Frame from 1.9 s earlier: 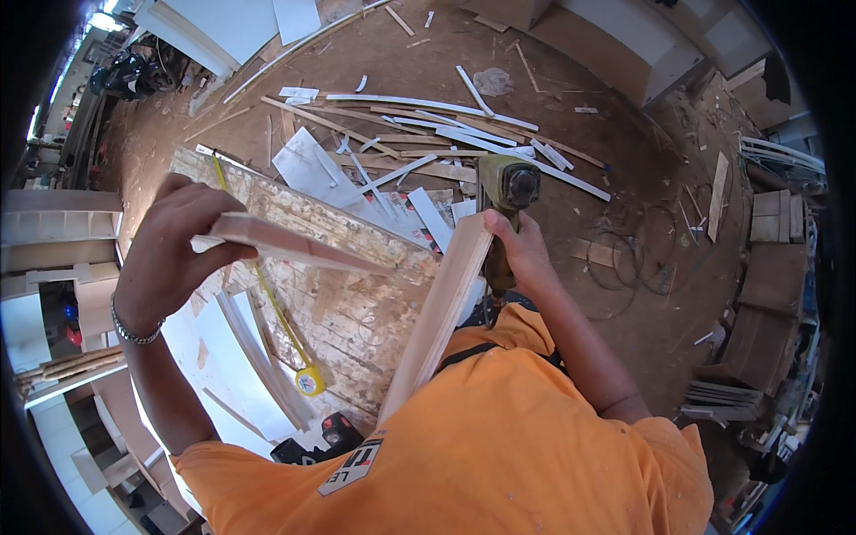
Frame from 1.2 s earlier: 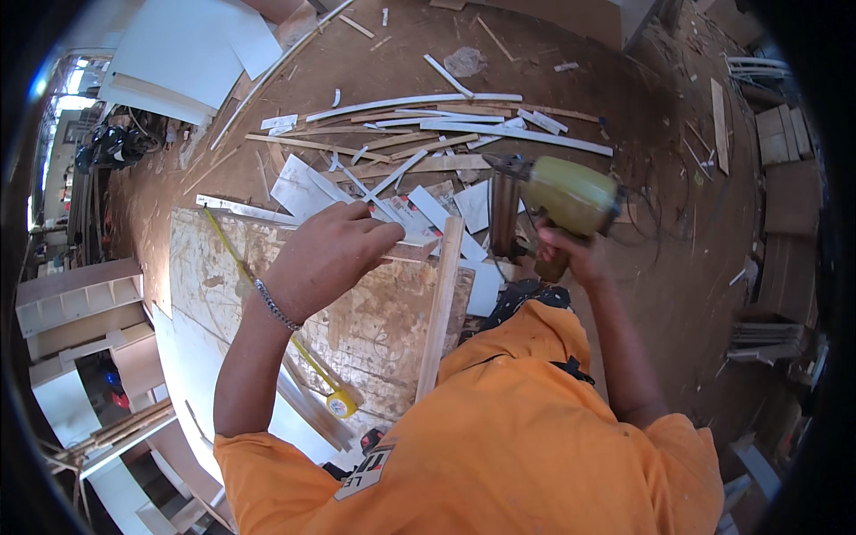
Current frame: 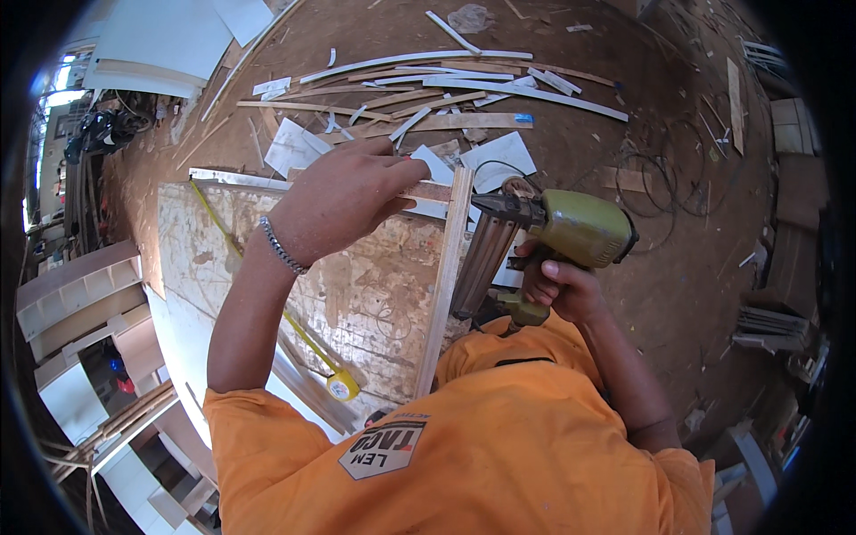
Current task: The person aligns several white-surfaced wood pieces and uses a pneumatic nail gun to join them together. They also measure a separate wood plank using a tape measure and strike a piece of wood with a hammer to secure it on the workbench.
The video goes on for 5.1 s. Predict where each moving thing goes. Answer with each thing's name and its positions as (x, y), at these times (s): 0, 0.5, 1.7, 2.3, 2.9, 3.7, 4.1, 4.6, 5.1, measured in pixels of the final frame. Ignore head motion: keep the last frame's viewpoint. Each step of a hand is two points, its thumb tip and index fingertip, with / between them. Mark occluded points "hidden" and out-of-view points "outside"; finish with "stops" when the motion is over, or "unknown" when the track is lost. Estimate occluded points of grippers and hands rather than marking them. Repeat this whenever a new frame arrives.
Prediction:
green pneumatic nail gun: (558, 238) (559, 241) (559, 255) (557, 258) (557, 257) (552, 257) stops
left hand: (399, 202)/(417, 176) (396, 210)/(419, 183) (393, 220)/(417, 190) (392, 220)/(416, 190) (389, 221)/(415, 193) (387, 218)/(414, 190) stops
right hand: (547, 269)/(517, 252) (550, 268)/(518, 255) (543, 289)/(514, 272) (540, 288)/(511, 274) stops

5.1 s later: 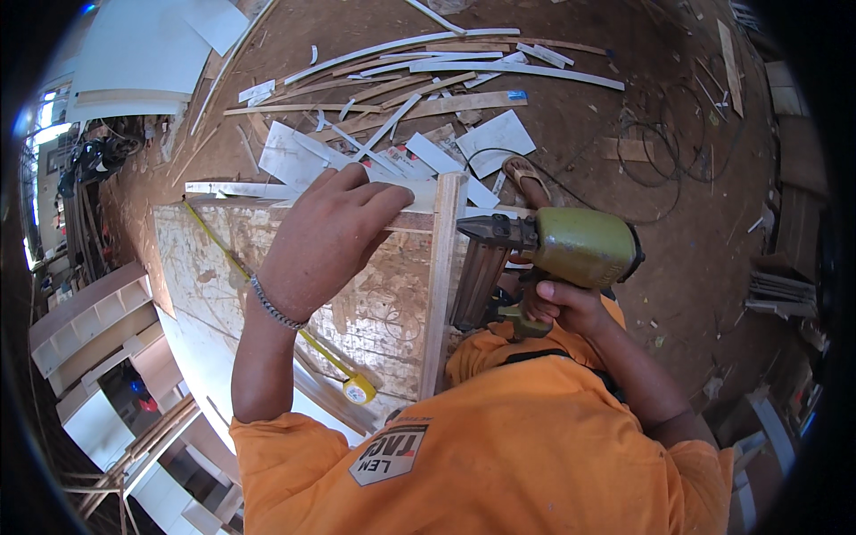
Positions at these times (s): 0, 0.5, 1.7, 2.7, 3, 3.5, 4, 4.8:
green pneumatic nail gun: (555, 254) (605, 219) (468, 34) (348, 332) (370, 323) (359, 314) stops
white-faced plywood panel with brown edge: (404, 214) (391, 215) (321, 204) (371, 229) (393, 210) (384, 193) (409, 213) (394, 216)
white-faced plywood panel with layered edge: (440, 284) (426, 285) (448, 240) (431, 384) (437, 367) (431, 357) (444, 357) (436, 362)
left hand: (374, 232)/(402, 199) (384, 230)/(397, 201) (430, 227)/(433, 198) (479, 202)/(448, 174) (482, 198)/(460, 164) (495, 227)/(478, 201) (512, 254)/(477, 222) (491, 268)/(457, 245)
right hand: (541, 287)/(516, 269) (588, 247)/(559, 214) (485, 72)/(478, 37) (338, 303)/(350, 333) (364, 287)/(366, 315) (340, 75)/(315, 72) (514, 182)/(486, 170) (498, 206)/(461, 194)

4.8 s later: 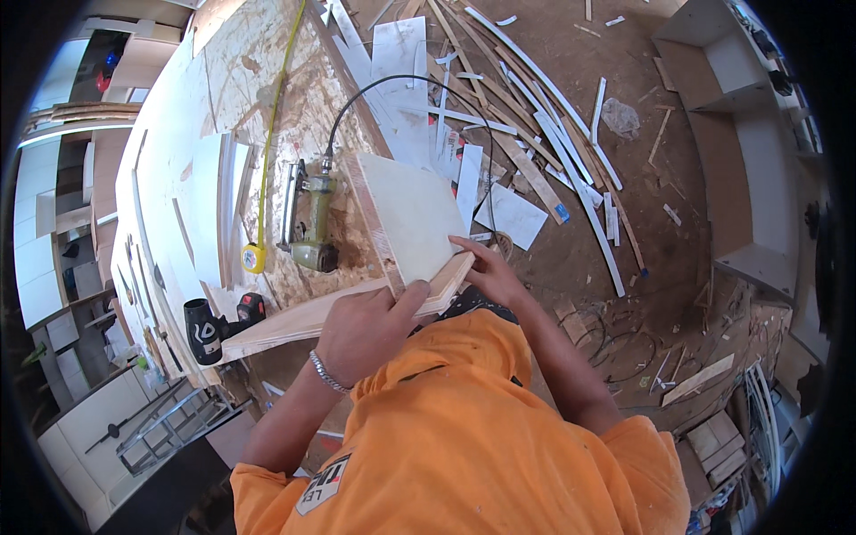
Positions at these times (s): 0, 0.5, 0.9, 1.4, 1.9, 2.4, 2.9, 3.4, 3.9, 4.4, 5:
white-faced plywood panel with brown edge: (405, 214) (262, 134) hidden (64, 159) (159, 255) (203, 280) (194, 241) (193, 292) (191, 291) (202, 301) (200, 308)
white-faced plywood panel with layered edge: (328, 316) (276, 293) (131, 360) (208, 347) (300, 337) (334, 325) (323, 298) (302, 318) (298, 331) (291, 337) (288, 337)
left hand: (415, 319)/(416, 292) (198, 412)/(133, 367) (113, 426)/(92, 364) (190, 358)/(184, 321) (259, 341)/(263, 297) (310, 343)/(305, 311) (296, 328)/(298, 292) (286, 338)/(282, 335) (255, 363)/(235, 339) (260, 362)/(250, 336) (277, 259)/(258, 237)
right hand: (460, 274)/(452, 241) (450, 252)/(450, 199) (79, 432)/(60, 257) (126, 416)/(104, 352) (278, 391)/(253, 342) (345, 364)/(306, 340) (328, 324)/(292, 306) (335, 320)/(300, 310) (333, 324)/(303, 301) (288, 350)/(256, 314) (276, 353)/(263, 318)

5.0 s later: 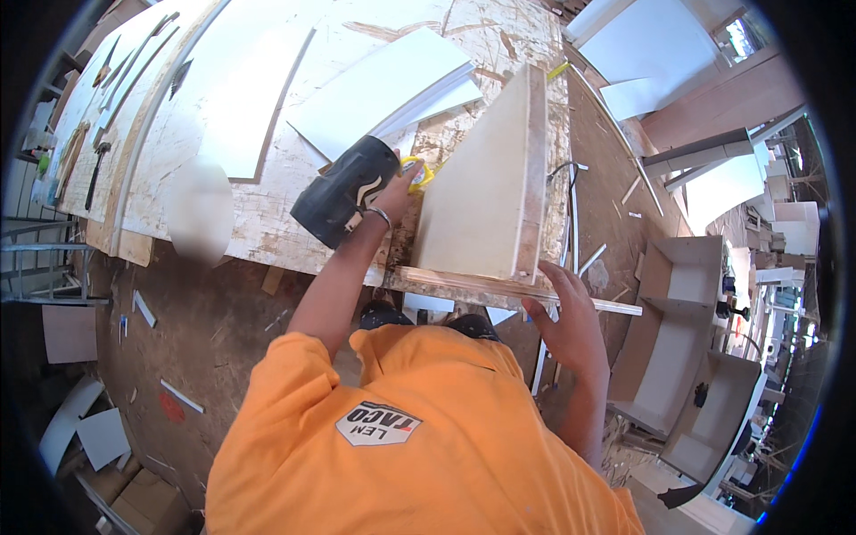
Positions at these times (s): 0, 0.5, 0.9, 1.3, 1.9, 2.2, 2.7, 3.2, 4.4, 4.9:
white-faced plywood panel with brown edge: (495, 187) (475, 196) stops
yellow tape measure: (416, 174) (431, 141) (433, 83) (334, 78) (318, 315) (260, 241) (124, 263) (277, 389) (192, 241) (235, 133)
left hand: (414, 195)/(422, 161) (435, 152)/(423, 136) (421, 76)/(439, 80) (268, 89)/(373, 51) (294, 310)/(321, 272) (246, 231)/(263, 204) (120, 258)/(132, 226) (268, 378)/(291, 399) (62, 154)/(67, 146) (76, 131)/(82, 124)
right hand: (529, 301)/(544, 263) (522, 309)/(535, 274) (523, 301)/(539, 264) (634, 327)/(661, 276) (351, 304)/(343, 242) (329, 320)/(334, 265) (299, 367)/(299, 327) (259, 379)/(272, 359) (182, 258)/(193, 228) (229, 146)/(239, 118)

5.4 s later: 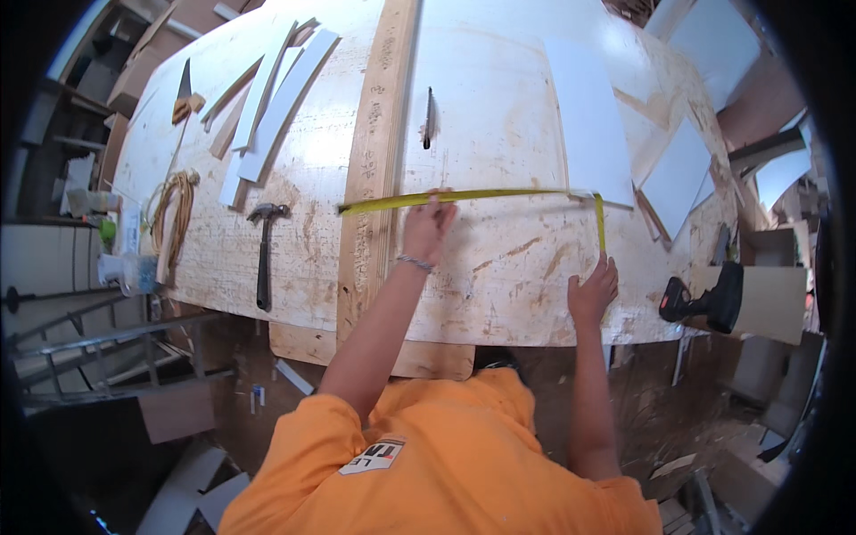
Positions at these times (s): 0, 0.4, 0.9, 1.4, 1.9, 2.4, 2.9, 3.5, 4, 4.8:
yellow tape measure: (599, 272) (599, 309) stops
black-handled claw hammer: (265, 249) (265, 249) (265, 249) (266, 239) (264, 230) (366, 263) (358, 304) (435, 295) (478, 321) (474, 311)
long wooden T-shaped saw fence: (374, 154) (374, 154) (374, 154) (374, 154) (362, 195) (367, 184) (378, 186) (372, 165) (370, 137) (355, 127)
left hand: (432, 196)/(437, 191) (470, 174)/(477, 173) (357, 271)/(356, 265) (285, 276)/(272, 263) (273, 258)/(274, 253) (317, 294)/(337, 293) (331, 240)/(342, 246) (362, 266)/(343, 240) (376, 261)/(354, 225) (343, 266)/(339, 235)
right hand: (580, 274)/(600, 248) (499, 185)/(495, 170) (534, 162)/(530, 153) (486, 348)/(490, 360) (365, 400)/(386, 385) (369, 243)/(366, 248) (353, 289)/(354, 299) (426, 282)/(428, 288) (465, 311)/(468, 306) (458, 311)/(466, 298)

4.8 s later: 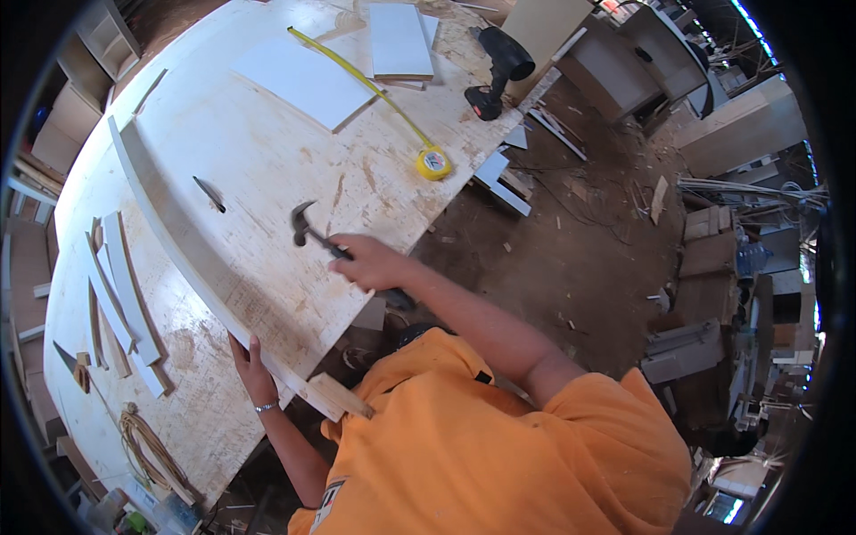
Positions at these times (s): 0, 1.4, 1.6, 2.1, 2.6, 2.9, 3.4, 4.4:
black-handled claw hammer: (341, 254) (188, 238) (187, 240) (194, 240) (186, 253) (223, 244) (342, 170) (360, 182)
long wooden T-shaped saw fence: (181, 261) (197, 274) (191, 269) (189, 275) (190, 279) (193, 280) (228, 280) (227, 259)
left hand: (253, 338)/(233, 326) (251, 362)/(237, 357) (251, 364)/(237, 359) (248, 365)/(236, 359) (249, 368)/(236, 362) (254, 365)/(239, 361) (285, 318)/(248, 316) (304, 304)/(254, 319)
right hand: (332, 267)/(333, 257) (178, 231)/(182, 236) (176, 233)/(180, 237) (181, 235)/(185, 238) (173, 248)/(174, 252) (211, 247)/(209, 241) (333, 176)/(332, 161) (410, 163)/(427, 131)

